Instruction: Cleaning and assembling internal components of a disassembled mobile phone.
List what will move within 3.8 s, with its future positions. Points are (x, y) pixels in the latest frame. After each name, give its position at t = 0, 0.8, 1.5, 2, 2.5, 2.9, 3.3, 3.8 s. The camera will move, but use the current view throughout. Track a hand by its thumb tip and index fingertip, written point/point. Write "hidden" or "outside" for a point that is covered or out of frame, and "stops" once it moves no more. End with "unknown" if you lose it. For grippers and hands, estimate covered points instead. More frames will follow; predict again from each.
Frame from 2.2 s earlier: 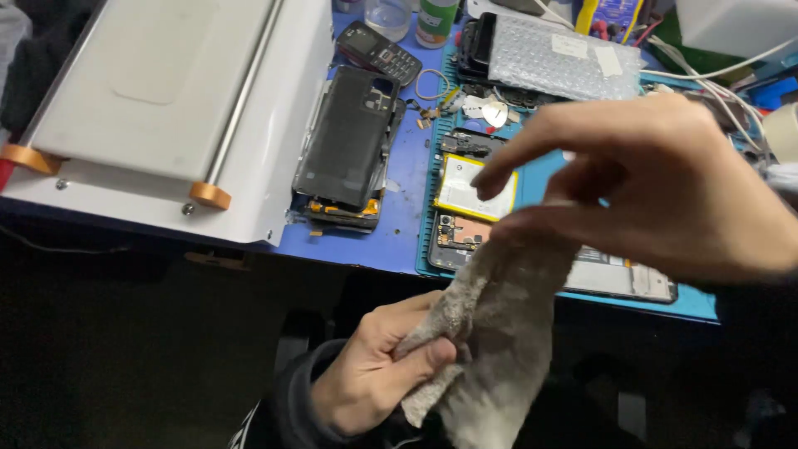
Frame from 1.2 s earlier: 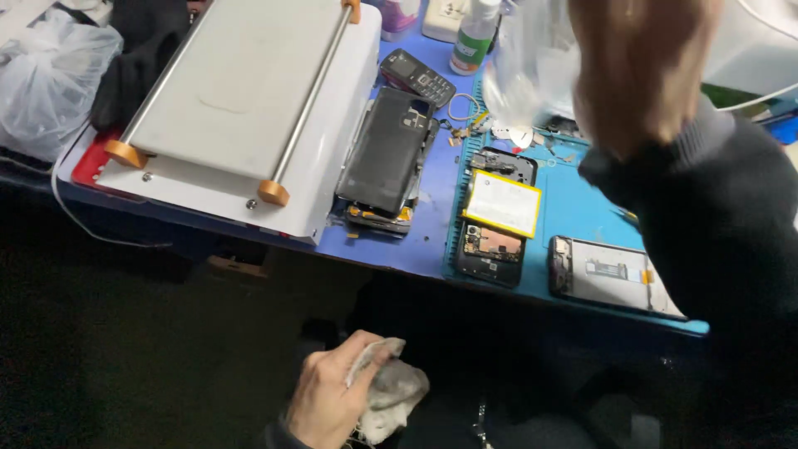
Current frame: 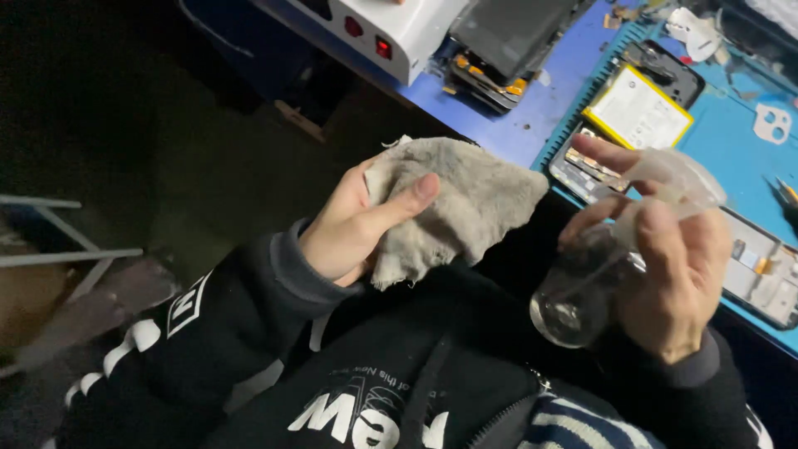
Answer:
dirty grey cleaning cloth: (451, 202) (402, 192) (410, 192) (441, 211) (478, 203) (622, 223) (762, 255) outside
clear plastic spray bottle: (611, 259) (495, 286) (697, 191) outside outside outside hidden hidden
left hand: (430, 185)/(453, 164) (381, 171)/(419, 187) (385, 169)/(421, 162) (424, 182)/(450, 184) (456, 175)/(475, 178) (627, 177)/(637, 198) outside outside
right hand: (635, 206)/(603, 168) (503, 253)/(458, 255) outside/(685, 151) unknown

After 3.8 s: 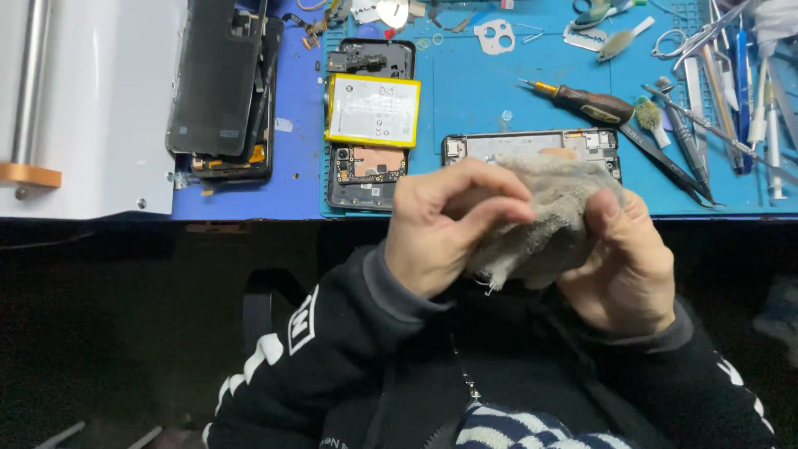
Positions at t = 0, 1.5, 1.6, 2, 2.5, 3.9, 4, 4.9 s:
dirty grey cleaning cloth: (545, 218) (533, 184) (522, 192) (532, 182) (528, 184) (517, 176) (529, 170) (528, 181)
left hand: (508, 202)/(511, 195) (503, 234)/(523, 203) (507, 237)/(523, 211) (506, 239)/(528, 209) (505, 239)/(528, 207) (508, 248)/(528, 216) stops
right hand: (602, 194)/(544, 162) (568, 208)/(508, 178) (569, 213)/(505, 181) (567, 208)/(503, 179) (566, 200)/(512, 181) (552, 186)/(497, 173) (553, 182)/(497, 171) (570, 197)/(514, 182)

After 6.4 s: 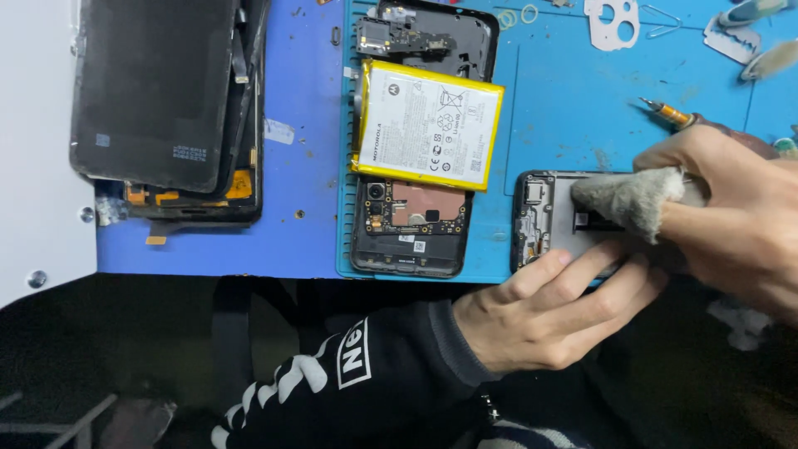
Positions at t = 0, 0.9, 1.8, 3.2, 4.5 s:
dirty grey cleaning cloth: (631, 200) (635, 202) (606, 197) (633, 194) (607, 196)
right hand: (672, 232)/(592, 194) (656, 225)/(593, 191) (651, 226)/(590, 196) (671, 209)/(603, 188) (681, 233)/(592, 186)

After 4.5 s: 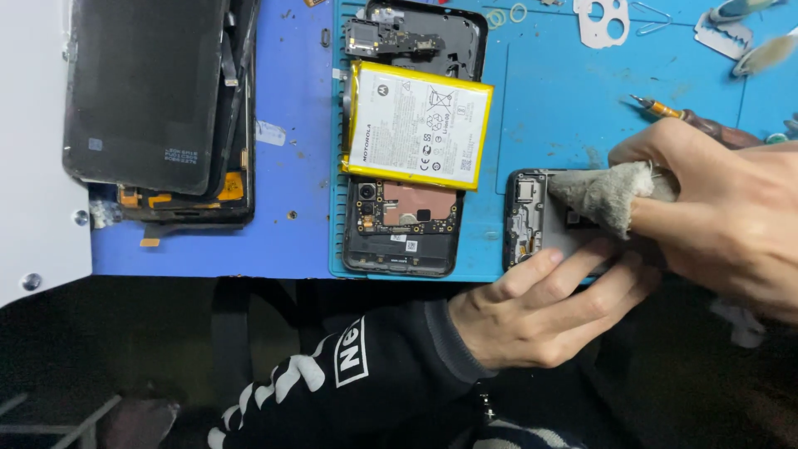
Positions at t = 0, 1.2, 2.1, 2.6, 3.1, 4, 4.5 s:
dirty grey cleaning cloth: (608, 195) (602, 200) (627, 203) (633, 198) (634, 202) (594, 211) (596, 213)
left hand: (600, 305)/(643, 270) (598, 304)/(639, 272) (602, 302)/(639, 268) (601, 304)/(637, 271) (601, 306)/(639, 270) (590, 308)/(623, 280) (595, 309)/(621, 278)
right hand: (684, 231)/(593, 185) (662, 225)/(592, 198) (658, 225)/(594, 200) (656, 226)/(594, 196) (656, 224)/(588, 194) (655, 261)/(613, 224) (655, 260)/(615, 222)

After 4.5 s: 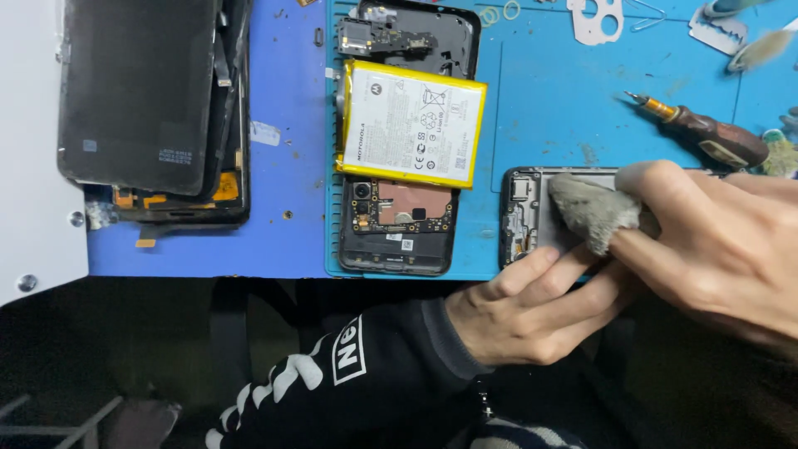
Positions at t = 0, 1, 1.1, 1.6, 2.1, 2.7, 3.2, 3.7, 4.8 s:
dirty grey cleaning cloth: (596, 210) (591, 218) (595, 224) (590, 241) (599, 222) (589, 256) (627, 215) (621, 207) (650, 204)
left hand: (594, 306)/(621, 275) (592, 306)/(634, 272) (600, 303)/(625, 281) (592, 308)/(627, 285) (596, 326)/(631, 293) (573, 323)/(599, 309) (588, 319)/(629, 297) stops
right hand: (655, 257)/(616, 218) (653, 261)/(600, 219) (646, 267)/(595, 222) (646, 280)/(592, 231) (664, 274)/(610, 231) (648, 289)/(590, 235) (682, 262)/(623, 222) (672, 244)/(615, 212) (681, 234)/(631, 207)

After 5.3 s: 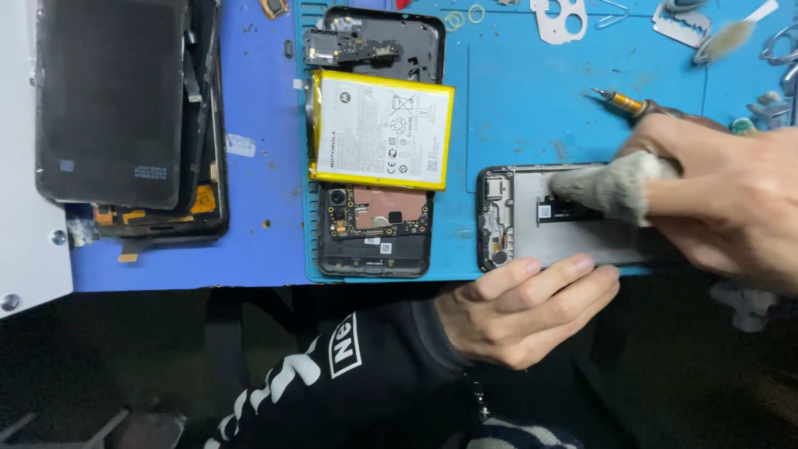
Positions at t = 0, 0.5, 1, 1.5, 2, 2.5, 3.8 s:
dirty grey cleaning cloth: (611, 187) (609, 183) (594, 184) (633, 184) (644, 188) (639, 188) (592, 188)
right hand: (663, 213)/(600, 189) (655, 217)/(588, 190) (641, 210)/(596, 191) (638, 208)/(605, 194) (677, 209)/(602, 193) (661, 214)/(604, 195) (662, 213)/(583, 192)

